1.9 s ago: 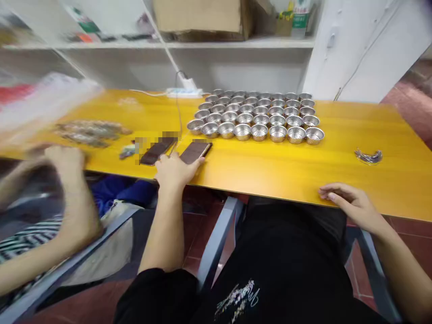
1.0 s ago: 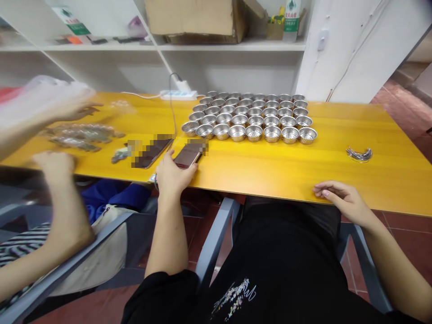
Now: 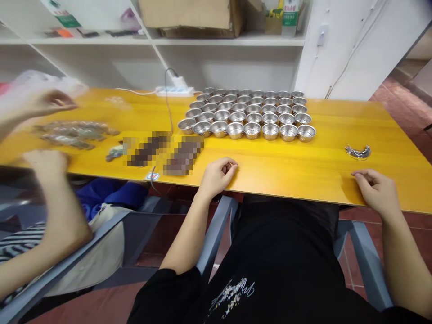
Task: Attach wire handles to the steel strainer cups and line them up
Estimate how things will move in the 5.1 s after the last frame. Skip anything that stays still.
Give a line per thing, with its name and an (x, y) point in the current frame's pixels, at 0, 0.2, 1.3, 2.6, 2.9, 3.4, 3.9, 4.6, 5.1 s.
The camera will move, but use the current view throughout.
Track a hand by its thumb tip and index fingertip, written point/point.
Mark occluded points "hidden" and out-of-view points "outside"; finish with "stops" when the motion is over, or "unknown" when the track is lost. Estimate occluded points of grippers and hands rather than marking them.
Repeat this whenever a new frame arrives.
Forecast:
perforated steel strainer cup: (306, 132) (306, 132) (311, 151) (301, 151) (302, 154) (302, 155) (302, 153) (295, 150) (294, 149)
thin curved wire handle: hidden hidden hidden hidden (354, 152) (339, 156) (331, 146) (313, 135) (314, 132)
left hand: (236, 166)/(236, 168) (237, 166)/(236, 168) (286, 173)/(286, 174) (305, 168)/(305, 142) (306, 171)/(306, 145) (305, 172)/(307, 146) (305, 171)/(308, 144) (300, 170)/(302, 139) (299, 169)/(300, 140)
right hand: (357, 175)/(351, 177) (354, 177)/(351, 178) (315, 162)/(314, 162) (351, 159)/(351, 159) (354, 158)/(354, 159) (338, 164)/(343, 165) (331, 140)/(329, 134) (306, 127)/(313, 132) (306, 129)/(313, 132)

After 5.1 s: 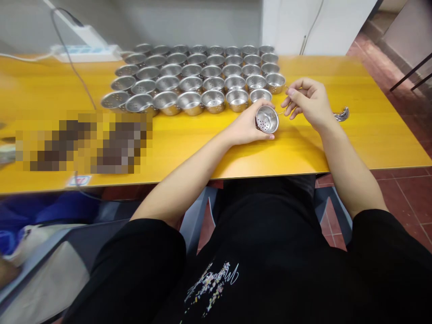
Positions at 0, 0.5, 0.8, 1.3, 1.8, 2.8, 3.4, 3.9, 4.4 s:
thin curved wire handle: (288, 95) (286, 98) (285, 103) (279, 108) (278, 111) stops
left hand: (275, 143)/(273, 108) (272, 144)/(275, 111) (271, 141)/(275, 109) (270, 138)/(274, 108) stops
right hand: (277, 90)/(287, 95) (278, 90)/(289, 96) (277, 92)/(288, 102) (279, 105)/(285, 116) (277, 110)/(281, 117) (274, 111)/(283, 118) (275, 112)/(282, 119) stops

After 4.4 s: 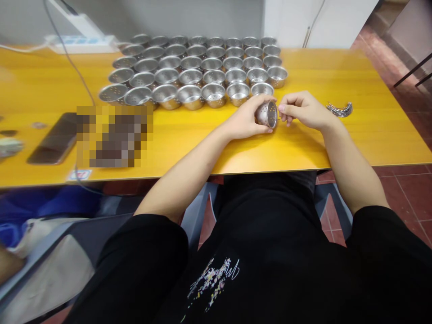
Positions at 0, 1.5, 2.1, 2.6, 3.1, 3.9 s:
left hand: (270, 133)/(276, 102) (274, 137)/(275, 108) (275, 136)/(275, 107) (276, 134)/(276, 101) (278, 134)/(280, 96) (278, 133)/(280, 94)
right hand: (277, 109)/(286, 115) (271, 115)/(284, 121) (269, 111)/(281, 119) (269, 118)/(279, 122) (272, 105)/(289, 115) (272, 104)/(287, 114)

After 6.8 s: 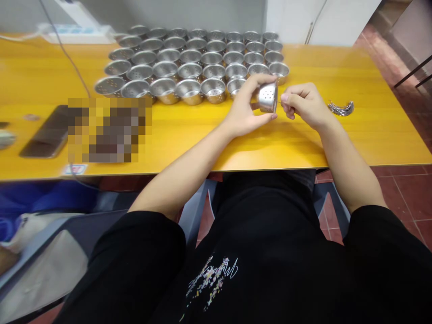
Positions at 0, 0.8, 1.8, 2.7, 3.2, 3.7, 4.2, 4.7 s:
thin curved wire handle: (281, 99) (281, 101) (279, 105) (289, 91) (293, 84) (298, 81) (284, 96) (283, 98)
left hand: (276, 121)/(276, 79) (278, 127)/(277, 89) (276, 126)/(277, 87) (276, 119)/(274, 77) (263, 91)/(270, 78) (255, 94)/(270, 79) (262, 109)/(271, 78) (263, 112)/(270, 78)
right hand: (274, 94)/(291, 108) (274, 102)/(296, 110) (270, 105)/(288, 118) (289, 67)/(296, 92) (291, 65)/(291, 79) (293, 61)/(294, 85) (278, 77)/(288, 104) (277, 78)/(288, 105)

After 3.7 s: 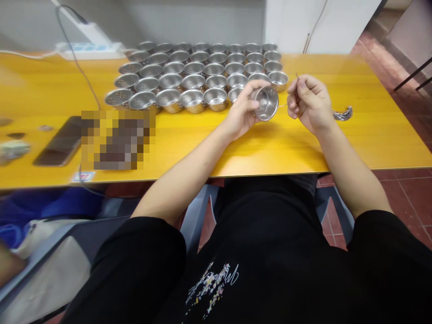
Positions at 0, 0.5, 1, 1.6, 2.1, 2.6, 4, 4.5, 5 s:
thin curved wire handle: (296, 89) (283, 103) (282, 105) (279, 106) stops
left hand: (255, 102)/(270, 87) (262, 116)/(270, 86) (263, 118)/(270, 86) (271, 123)/(276, 92) (272, 125)/(273, 94) (276, 123)/(272, 97) (277, 122)/(275, 97) (277, 123)/(274, 98) (275, 119)/(272, 94)
right hand: (290, 70)/(292, 93) (276, 86)/(287, 110) (275, 87)/(287, 112) (273, 96)/(287, 115) (266, 93)/(292, 111) (266, 99)/(292, 112) (267, 103)/(292, 114) (268, 104)/(293, 118) (272, 104)/(284, 113)

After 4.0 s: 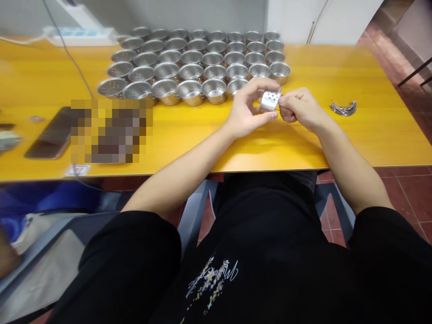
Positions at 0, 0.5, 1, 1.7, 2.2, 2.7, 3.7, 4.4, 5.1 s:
perforated steel strainer cup: (270, 101) (270, 102) (268, 96) (265, 87) (296, 47) (341, 33) (344, 24) stops
thin curved wire handle: (281, 100) (280, 101) (280, 98) (272, 90) hidden hidden hidden hidden hidden
thin curved wire handle: hidden hidden hidden hidden hidden hidden hidden (338, 108) (325, 94)
left hand: (278, 116)/(277, 89) (278, 117)/(276, 90) (277, 113)/(274, 86) (262, 88)/(259, 79) (275, 99)/(266, 76) (283, 108)/(276, 115) (279, 109)/(266, 123) (278, 128)/(270, 134) (264, 105)/(258, 79)
right hand: (269, 96)/(295, 108) (270, 97)/(295, 112) (274, 97)/(286, 107) (265, 103)/(262, 95) (279, 67)/(296, 29) (330, 47)/(352, 28) (345, 54)/(358, 36) (337, 111)/(342, 112) unknown

